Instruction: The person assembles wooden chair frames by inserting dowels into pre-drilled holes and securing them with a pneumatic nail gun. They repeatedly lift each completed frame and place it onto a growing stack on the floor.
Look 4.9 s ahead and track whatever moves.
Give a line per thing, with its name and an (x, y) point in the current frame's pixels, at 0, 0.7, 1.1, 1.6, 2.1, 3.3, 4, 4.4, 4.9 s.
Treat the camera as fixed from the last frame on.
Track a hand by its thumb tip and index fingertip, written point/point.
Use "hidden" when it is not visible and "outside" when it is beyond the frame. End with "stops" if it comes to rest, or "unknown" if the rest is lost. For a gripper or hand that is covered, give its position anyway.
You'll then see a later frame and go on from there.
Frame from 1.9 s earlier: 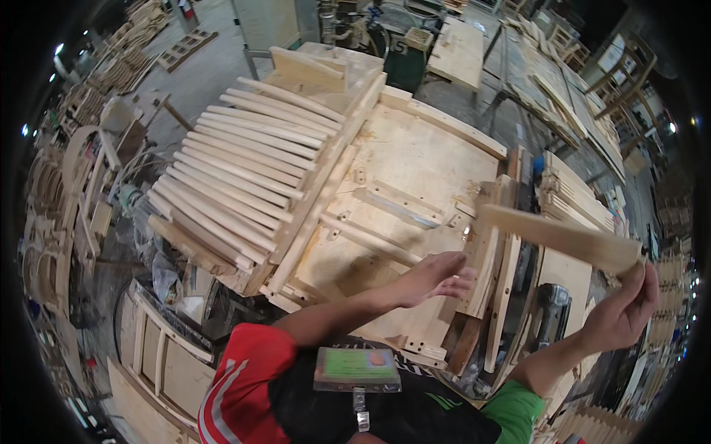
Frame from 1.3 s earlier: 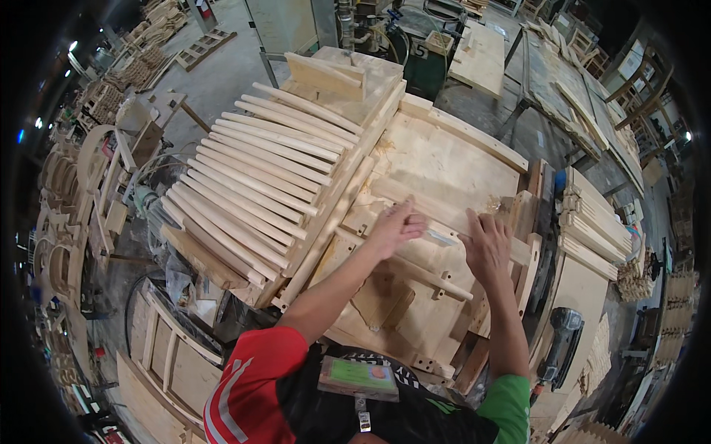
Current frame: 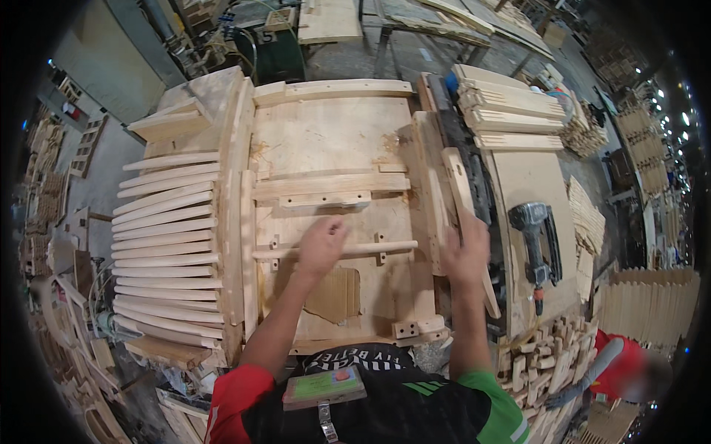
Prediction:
pneumatic nail gun: (535, 239) (535, 239) (535, 239) (535, 239) (535, 239) (535, 239) (504, 246) (406, 289) (405, 284)
curved wooden leg with holes: (470, 228) (430, 234) (420, 239) (418, 235) (417, 239) (385, 247) stops
left hand: (346, 228)/(341, 220) (377, 252)/(372, 240) (378, 252)/(372, 241) (378, 254)/(372, 246) (383, 199)/(373, 176) (350, 206)/(331, 171) (375, 227)/(343, 200) (372, 283)/(387, 284) (369, 274)/(383, 276)
right hand: (449, 230)/(462, 209) (430, 286)/(435, 286) (419, 281)/(431, 284) (417, 284)/(429, 286) (419, 304)/(433, 304) (516, 270)/(535, 256) (504, 262)/(519, 241) (398, 317)/(417, 288) (388, 305)/(412, 286)

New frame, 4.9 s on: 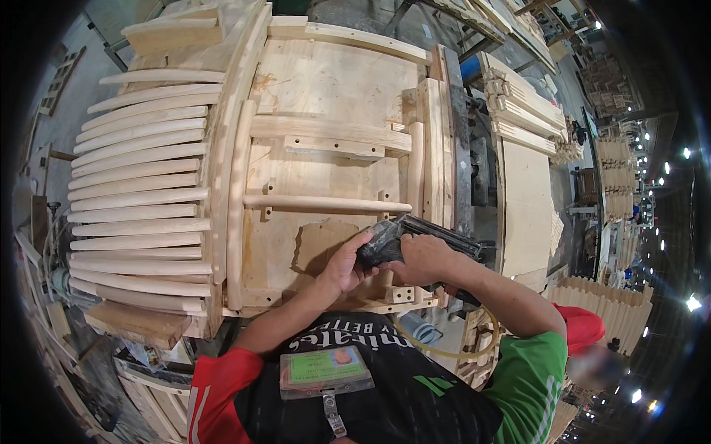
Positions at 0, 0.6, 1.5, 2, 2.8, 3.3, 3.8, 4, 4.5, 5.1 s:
pneumatic nail gun: (411, 246) (336, 230) (300, 219) (506, 205) (528, 218) stops
assembled wooden chair frame: (327, 191) (327, 191) (327, 191) (327, 191) (333, 187) (407, 182) (208, 405) outside (196, 434) (197, 424)
left hand: (370, 232)/(381, 236) (297, 247)/(318, 248) (262, 242)/(277, 240) (276, 265)/(257, 244) (260, 236)/(252, 213) (302, 270)/(255, 238) outside/(185, 440) outside outside outside
right hand: (390, 267)/(411, 249) (353, 274)/(330, 236) (314, 257)/(300, 226) (500, 223)/(515, 218) (410, 247)/(416, 237) (490, 266)/(519, 239) (371, 334)/(354, 286) (241, 395)/(201, 398) (165, 392)/(150, 385) (169, 372)/(150, 362)

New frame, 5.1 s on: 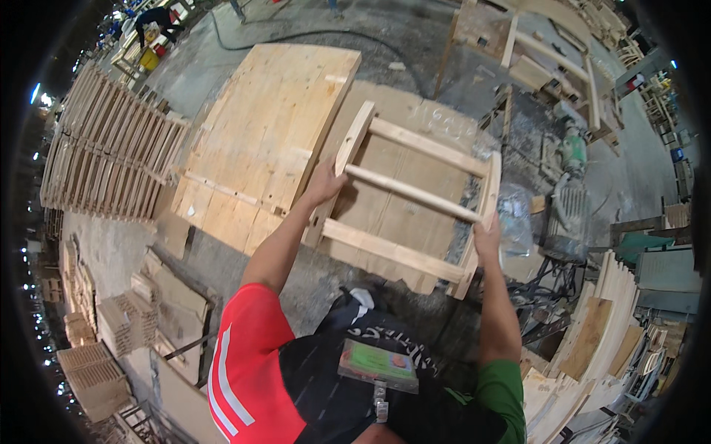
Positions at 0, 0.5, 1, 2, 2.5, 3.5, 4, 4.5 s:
assembled wooden chair frame: (408, 205) (410, 204) (477, 261) stops
curved wooden leg with holes: hidden hidden hidden hidden (486, 442) (535, 350) (540, 354) (543, 357)
left hand: (345, 176)/(344, 153) (339, 169)/(339, 151) (530, 258)/(535, 243) outside outside/(487, 441) (518, 370)/(527, 363) (520, 371)/(530, 367) (524, 371)/(534, 367)
right hand: (476, 223)/(490, 204) (470, 222)/(493, 212) (440, 365)/(446, 361) outside outside (523, 423)/(528, 423) (571, 381)/(571, 378) (607, 360)/(605, 360)

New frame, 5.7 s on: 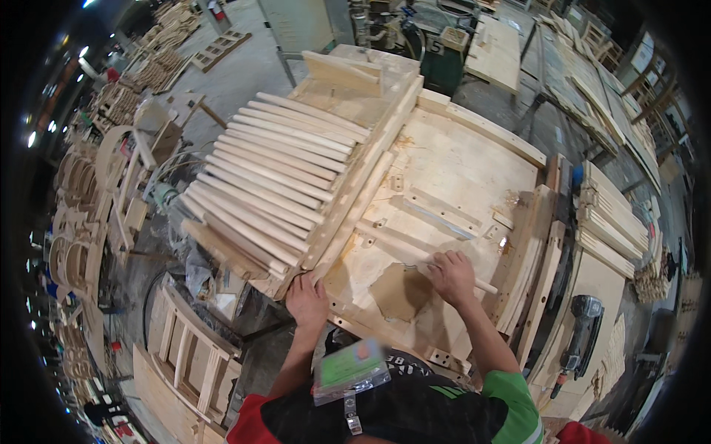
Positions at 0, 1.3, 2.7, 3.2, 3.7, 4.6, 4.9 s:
curved wooden leg with holes: (542, 294) (542, 294) (542, 294) (542, 294) (552, 300) (503, 289) (501, 288)
flat wooden cross rail: hidden (628, 216) (450, 193) (454, 202) stops
left hand: (320, 281)/(311, 273) (425, 278)/(423, 265) (367, 192)/(377, 196) (369, 186)/(375, 189) (448, 266)/(444, 257) (445, 276)/(443, 266) (444, 277)/(444, 266)
right hand: (430, 267)/(434, 259) (645, 234)/(671, 212) (471, 218)/(475, 196) (461, 214)/(469, 200) (515, 350)/(527, 347) (464, 335)/(475, 339) (462, 336)/(473, 338)

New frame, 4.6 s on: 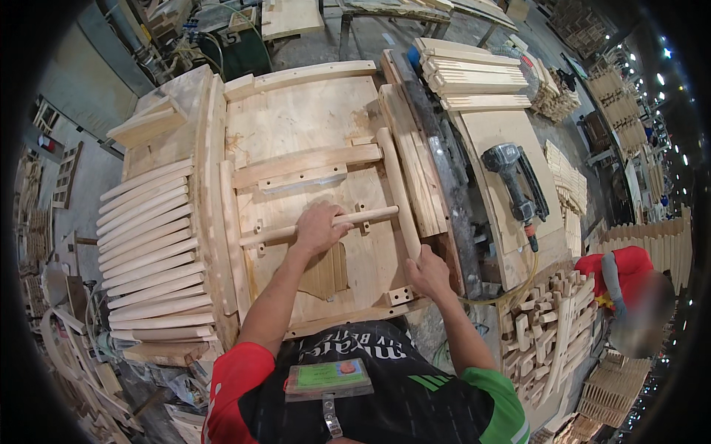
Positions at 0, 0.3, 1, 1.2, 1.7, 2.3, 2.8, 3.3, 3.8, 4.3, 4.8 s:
pneumatic nail gun: (515, 180) (515, 180) (515, 180) (515, 180) (515, 180) (515, 180) (511, 176) (510, 172) (396, 255) (393, 247) (323, 250)
curved wooden leg with holes: (400, 202) (399, 203) (395, 199) (397, 197) (393, 197) (372, 201) stops
left hand: (349, 227)/(341, 219) (349, 227)/(342, 218) (360, 164)/(349, 143) (362, 163)/(351, 147) (362, 164)/(352, 148) (343, 180)/(324, 149) (329, 184)/(308, 154) (335, 177)/(305, 150) (360, 255)/(374, 256) (357, 244)/(372, 245) (293, 270)/(311, 267)
right hand: (409, 261)/(422, 257) (408, 263)/(420, 257) (407, 267)/(421, 258) (409, 268)/(422, 259) (409, 267)/(423, 260) (431, 257)/(439, 245) (504, 206)/(519, 189) (502, 185)/(514, 166) (389, 286)/(399, 254) (383, 275)/(401, 252) (347, 283)/(324, 255)

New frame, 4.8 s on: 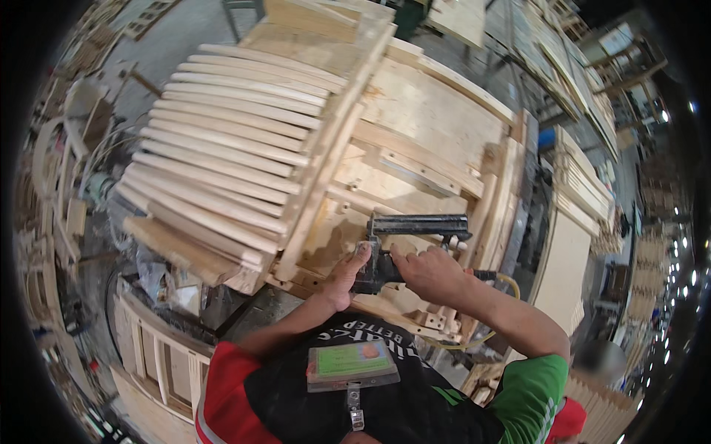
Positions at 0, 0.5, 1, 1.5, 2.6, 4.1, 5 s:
pneumatic nail gun: (405, 246) (365, 210) (406, 244) (559, 271) hidden hidden hidden
assembled wooden chair frame: hidden hidden hidden hidden (468, 217) (157, 377) (160, 367)
left hand: (365, 246)/(377, 252) (328, 221)/(344, 224) (343, 242)/(335, 227) (325, 258)/(322, 229) (348, 277)/(324, 233) (181, 415)/(175, 415) (187, 410)/(181, 409)
right hand: (404, 286)/(399, 250) (365, 251)/(370, 222) (403, 279)/(409, 241) (546, 281)/(560, 283) (525, 315)/(549, 297) (182, 339)/(179, 326) (188, 340)/(178, 324)

